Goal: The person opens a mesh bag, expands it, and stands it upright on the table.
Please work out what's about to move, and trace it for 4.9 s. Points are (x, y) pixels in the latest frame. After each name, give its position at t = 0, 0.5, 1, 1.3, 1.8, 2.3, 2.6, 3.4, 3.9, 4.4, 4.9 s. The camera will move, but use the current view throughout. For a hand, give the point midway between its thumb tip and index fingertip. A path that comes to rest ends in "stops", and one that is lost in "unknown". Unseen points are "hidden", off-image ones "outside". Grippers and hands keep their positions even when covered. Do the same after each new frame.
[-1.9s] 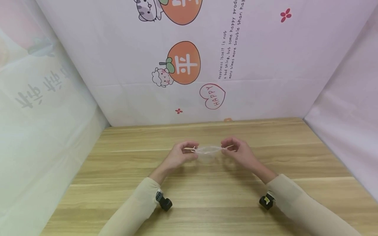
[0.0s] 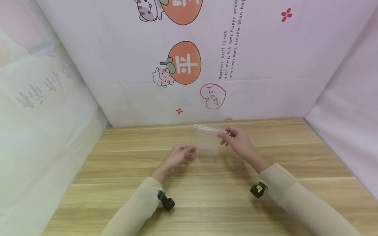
translucent white mesh drawstring bag: (209, 140) (207, 142) (207, 144) (207, 144) (207, 141) (210, 130) (209, 130) (211, 131) (208, 129) (210, 138) (209, 146)
left hand: (198, 148) (207, 149) (210, 152) (210, 153) (211, 150) (210, 151) (212, 144) (213, 146) (195, 136) (199, 133) (201, 140)
right hand: (222, 134) (221, 133) (222, 135) (222, 134) (223, 131) (227, 123) (226, 124) (226, 125) (226, 129) (224, 135) (222, 140)

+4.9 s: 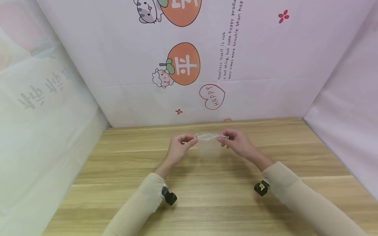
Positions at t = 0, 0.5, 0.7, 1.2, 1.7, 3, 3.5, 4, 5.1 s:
translucent white mesh drawstring bag: (209, 146) (208, 147) (209, 148) (208, 150) (209, 154) (209, 134) stops
left hand: (200, 140) (202, 143) (202, 144) (200, 146) (198, 147) (208, 147) (209, 146) (208, 145) (205, 146)
right hand: (222, 140) (221, 143) (221, 145) (222, 147) (222, 151) (223, 130) stops

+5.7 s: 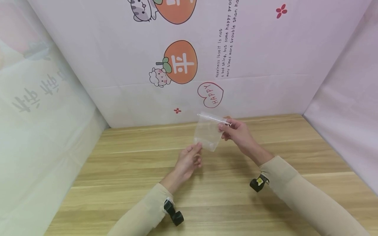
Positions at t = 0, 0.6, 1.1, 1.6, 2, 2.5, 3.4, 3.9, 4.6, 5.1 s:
translucent white mesh drawstring bag: (209, 132) (208, 136) (208, 141) (208, 145) (208, 147) (208, 149) (208, 148) (208, 148) (208, 141) (211, 138)
left hand: (205, 146) (193, 132) (201, 134) (200, 139) (202, 140) (201, 144) (196, 149) (198, 148) (205, 141) (200, 136)
right hand: (223, 126) (222, 131) (222, 137) (222, 141) (221, 143) (222, 145) (226, 149) (225, 147) (220, 141) (224, 133)

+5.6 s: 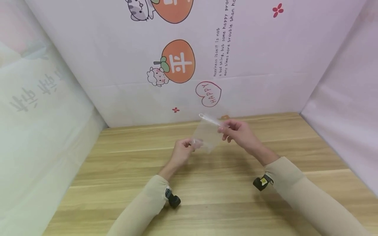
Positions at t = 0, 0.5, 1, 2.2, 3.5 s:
translucent white mesh drawstring bag: (207, 134) (206, 131) (206, 130) (206, 140) (208, 148)
left hand: (204, 146) (203, 142) (205, 142) (196, 131) (204, 143)
right hand: (223, 129) (221, 128) (221, 127) (219, 134) (218, 146)

